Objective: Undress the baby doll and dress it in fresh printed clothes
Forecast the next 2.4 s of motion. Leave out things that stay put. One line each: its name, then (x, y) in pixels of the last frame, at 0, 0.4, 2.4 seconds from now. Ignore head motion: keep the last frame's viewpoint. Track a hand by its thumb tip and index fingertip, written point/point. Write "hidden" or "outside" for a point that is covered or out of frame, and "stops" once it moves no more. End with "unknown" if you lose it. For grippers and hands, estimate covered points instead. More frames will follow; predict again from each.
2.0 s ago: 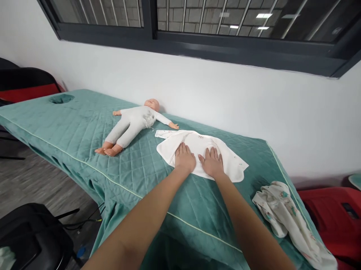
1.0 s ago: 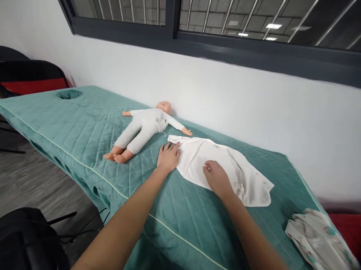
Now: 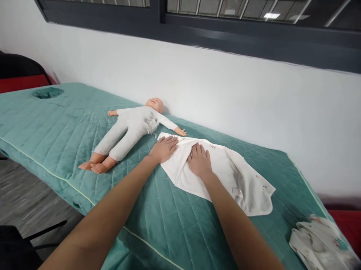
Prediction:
baby doll: (137, 122) (137, 122) (221, 165)
white printed baby shirt: (214, 170) (209, 173) (248, 187)
left hand: (177, 146)/(179, 140) (172, 140)/(173, 136) (208, 160)/(208, 156)
right hand: (190, 154)/(194, 145) (244, 163)/(243, 158) unknown

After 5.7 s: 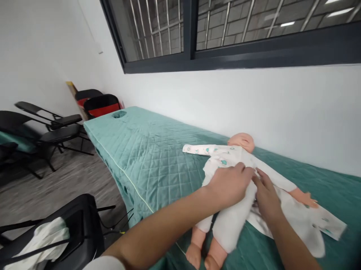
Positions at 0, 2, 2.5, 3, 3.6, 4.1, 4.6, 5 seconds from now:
baby doll: (237, 180) (228, 176) (226, 168) (231, 181) (225, 181) stops
white printed baby shirt: (240, 167) (312, 208) (346, 216) (314, 200) (280, 184) (216, 229) stops
left hand: (240, 178)/(247, 173) (273, 184)/(273, 182) (269, 181)/(267, 180) (258, 171)/(255, 167) (233, 148)/(241, 145) (192, 188)/(193, 181) outside unknown
right hand: (251, 171)/(253, 167) outside (338, 186)/(348, 199) (292, 181)/(281, 167) (234, 191)/(230, 182) outside outside unknown

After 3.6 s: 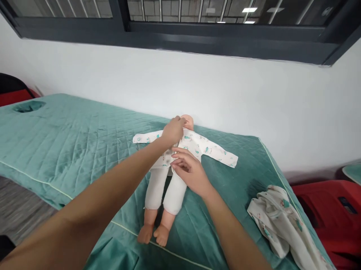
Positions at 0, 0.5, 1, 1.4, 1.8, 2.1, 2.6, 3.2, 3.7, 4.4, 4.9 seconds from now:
white printed baby pants: (280, 225) (280, 225) (232, 257) hidden hidden hidden hidden hidden outside (140, 260) (148, 250)
left hand: (180, 128)/(186, 125) (144, 174)/(146, 167) (173, 269)/(182, 235) unknown
right hand: (175, 164)/(172, 158) (264, 228)/(274, 212) (244, 237)/(241, 219) unknown

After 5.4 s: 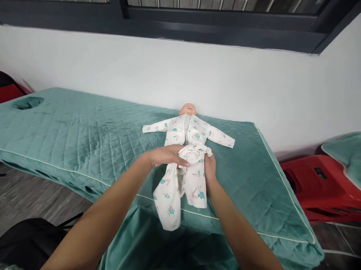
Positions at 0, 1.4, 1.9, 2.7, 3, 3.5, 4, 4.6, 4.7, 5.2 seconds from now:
white printed baby pants: (182, 178) (173, 171) (184, 185) (184, 187) (179, 182) (177, 166) (176, 170) (178, 170) (178, 170) (177, 175)
left hand: (190, 164)/(196, 158) (173, 142)/(178, 149) (169, 176)/(175, 172) (163, 188)/(164, 191) (160, 166)/(161, 167) (164, 143)/(167, 140) (175, 141)/(175, 138) (143, 132)/(144, 134) (143, 137)/(142, 137) (174, 157)/(174, 157)
right hand: (203, 152)/(201, 149) (173, 155)/(171, 151) (175, 166)/(175, 164) (175, 171)/(180, 170) unknown

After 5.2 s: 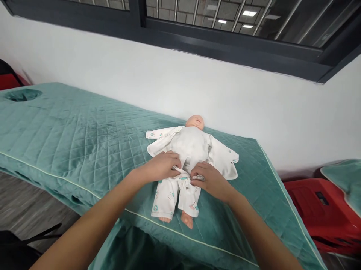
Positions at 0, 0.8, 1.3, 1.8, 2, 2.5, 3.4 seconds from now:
white printed baby pants: (178, 191) (182, 179) (183, 182) (182, 179) (185, 180) (180, 180) (183, 170)
left hand: (179, 171)/(178, 171) (174, 145)/(173, 147) (172, 155)/(172, 149) (176, 148)/(176, 145) (177, 150)/(179, 149) (172, 148)/(171, 149) (185, 130)/(179, 132)
right hand: (191, 180)/(192, 179) (205, 156)/(207, 159) (202, 162)/(206, 160) (204, 157)/(203, 156) (203, 156)/(200, 151) (204, 155)/(202, 154) (198, 134)/(201, 136)

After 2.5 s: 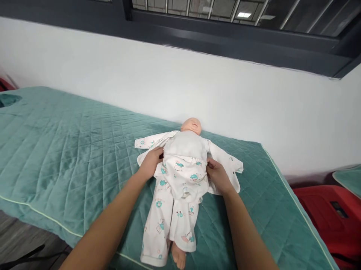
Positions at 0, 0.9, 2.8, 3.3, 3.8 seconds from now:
white printed baby pants: (175, 198) (177, 188) (182, 186) (177, 188) (177, 188)
left hand: (165, 159)/(165, 159) (179, 138)/(173, 140) (173, 142)/(176, 144) (157, 147)/(153, 146) (160, 143)/(151, 146)
right hand: (203, 166)/(201, 164) (195, 142)/(199, 144) (200, 158)/(197, 155) (228, 167)/(232, 171) (221, 163)/(225, 166)

